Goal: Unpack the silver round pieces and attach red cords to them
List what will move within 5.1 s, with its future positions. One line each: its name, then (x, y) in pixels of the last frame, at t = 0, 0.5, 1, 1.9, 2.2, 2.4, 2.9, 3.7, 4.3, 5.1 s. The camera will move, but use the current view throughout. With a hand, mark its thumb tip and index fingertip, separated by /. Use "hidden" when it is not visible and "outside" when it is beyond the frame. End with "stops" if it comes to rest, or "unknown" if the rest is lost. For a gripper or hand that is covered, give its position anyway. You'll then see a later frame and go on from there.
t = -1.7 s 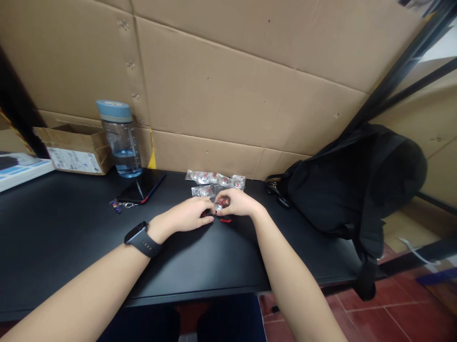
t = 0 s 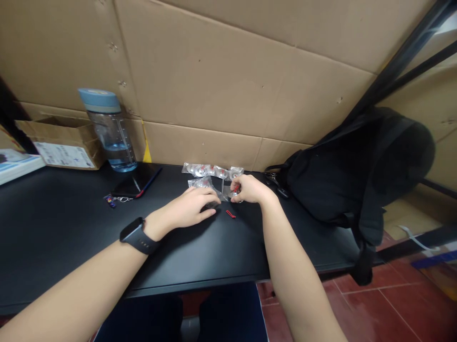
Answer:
silver round piece: (235, 191) (235, 191) (227, 191) (214, 192) (214, 192) (212, 185) (206, 190) (206, 185) (207, 185) (204, 189)
clear plastic bag: (221, 193) (221, 194) (210, 196) (207, 198) stops
left hand: (215, 211)/(221, 206) (216, 204)/(222, 193) (204, 202)/(213, 200) (199, 206)/(216, 209) (197, 207)/(216, 208) (199, 209)/(214, 209) (195, 195)/(205, 187) (202, 196)/(205, 185) (202, 186)/(204, 184) (198, 193)/(205, 185)
right hand: (234, 202)/(234, 193) (233, 202)/(230, 193) (222, 204)/(222, 195) (214, 201)/(212, 192) (213, 200)/(211, 191) (209, 191)/(209, 183) (215, 182)/(212, 186) (213, 185)/(211, 186) (217, 183)/(216, 186) (215, 196)/(209, 183)

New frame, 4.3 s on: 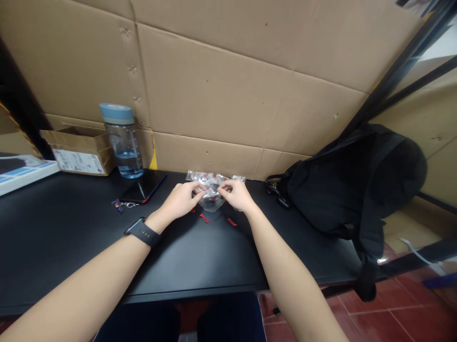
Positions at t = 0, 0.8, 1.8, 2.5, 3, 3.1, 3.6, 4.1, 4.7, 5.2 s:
silver round piece: (210, 193) (207, 197) (210, 197) (209, 195) (209, 195) (206, 190) (175, 181) (179, 177) (174, 175) (174, 175)
clear plastic bag: (209, 192) (207, 198) (209, 196) (208, 194) (209, 194) (206, 190) (176, 180) (179, 177) (173, 175) (173, 175)
left hand: (204, 193)/(206, 192) (201, 200)/(207, 192) (204, 204)/(210, 200) (202, 199)/(208, 196) (205, 193)/(210, 191) (202, 188)/(206, 186) (170, 178)/(174, 179) (181, 187)/(182, 182) (198, 203)/(197, 208) (189, 208)/(196, 209)
right hand: (219, 191)/(218, 194) (216, 204)/(211, 191) (210, 205)/(209, 201) (209, 207)/(209, 199) (211, 208)/(213, 200) (212, 207)/(212, 196) (213, 207)/(212, 198) (214, 208)/(212, 200) (222, 221)/(226, 205) (235, 222)/(229, 214)

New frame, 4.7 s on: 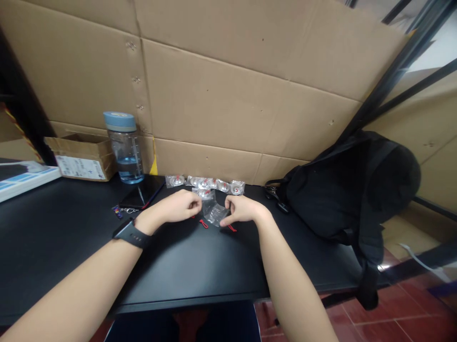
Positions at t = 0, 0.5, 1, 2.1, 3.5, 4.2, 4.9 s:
silver round piece: hidden hidden hidden (198, 194) (204, 191) (205, 189) (209, 189)
clear plastic bag: (215, 213) (215, 212) (206, 209) (214, 214) stops
red cord: (232, 228) (237, 225) (228, 208) (218, 212) stops
red cord: hidden hidden hidden (191, 195) (198, 189) (200, 186) (205, 189)
left hand: (198, 208)/(197, 213) (189, 212)/(196, 214) (186, 214)/(187, 219) (198, 199)/(201, 200) (203, 191)/(204, 192) (203, 186)/(203, 188) (211, 193)/(213, 186)
right hand: (222, 226)/(226, 210) (234, 227)/(228, 219) (223, 209)/(219, 207) (235, 217)/(233, 204) (201, 201)/(205, 186) (209, 186)/(204, 190) (211, 192)/(209, 193)

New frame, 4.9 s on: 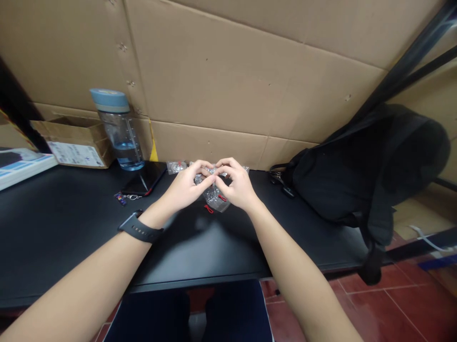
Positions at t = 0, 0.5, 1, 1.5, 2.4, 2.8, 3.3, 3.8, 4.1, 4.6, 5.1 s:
silver round piece: hidden (242, 192) (253, 202) (251, 205) (242, 198) (238, 191) (221, 173) (210, 175) (208, 174) (209, 176) (210, 179)
silver round piece: (214, 174) (206, 186) (188, 192) (187, 192) (185, 192) (185, 192) hidden hidden hidden hidden hidden
red cord: (208, 208) (208, 208) (208, 208) (208, 211) (209, 209) (217, 208) (216, 179) (201, 176) (201, 175) (202, 175) (204, 178)
red cord: (209, 175) (206, 181) (185, 189) (185, 190) (185, 190) (185, 190) hidden hidden hidden hidden hidden
left hand: (216, 178)/(217, 171) (206, 182)/(203, 184) (186, 188)/(185, 191) (203, 208)/(205, 213) (204, 210)/(208, 211) (209, 208)/(217, 212) (220, 184)/(215, 178) (212, 176)/(206, 167) (209, 175)/(204, 164) (207, 175)/(205, 168) (205, 181)/(210, 173)
right hand: (216, 178)/(213, 178) (242, 201)/(239, 190) (248, 206)/(244, 191) (254, 214)/(246, 195) (247, 207)/(237, 195) (239, 201)/(234, 190) (221, 182)/(219, 163) (210, 188)/(213, 169) (207, 188)/(211, 171) (211, 176)/(211, 176) (215, 181)/(210, 184)

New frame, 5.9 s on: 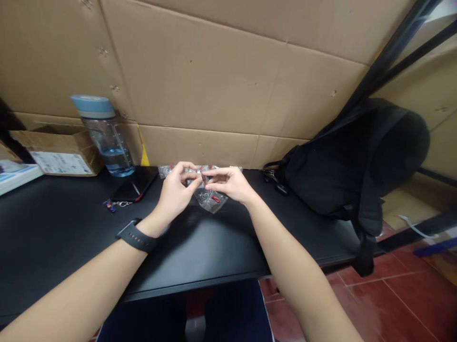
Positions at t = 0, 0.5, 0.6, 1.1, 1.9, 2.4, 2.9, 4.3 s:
left hand: (202, 178)/(196, 171) (204, 177)/(196, 171) (204, 177)/(196, 170) (199, 176)/(200, 171) (201, 181)/(207, 175) (203, 179)/(200, 170) stops
right hand: (205, 191)/(201, 175) (202, 193)/(200, 174) (202, 192)/(201, 175) (204, 174)/(199, 177) (205, 183)/(208, 185) (199, 191)/(206, 182) (200, 190)/(207, 180) (201, 197)/(200, 181)

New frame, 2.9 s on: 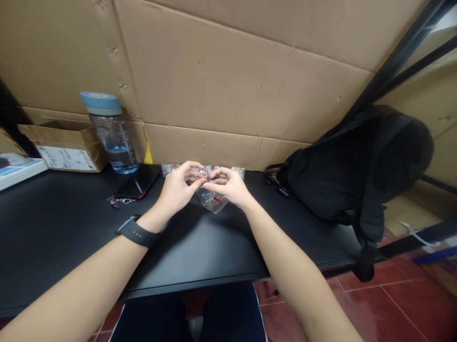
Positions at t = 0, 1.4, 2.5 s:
left hand: (208, 179)/(204, 170) (208, 184)/(203, 171) (202, 185)/(206, 185)

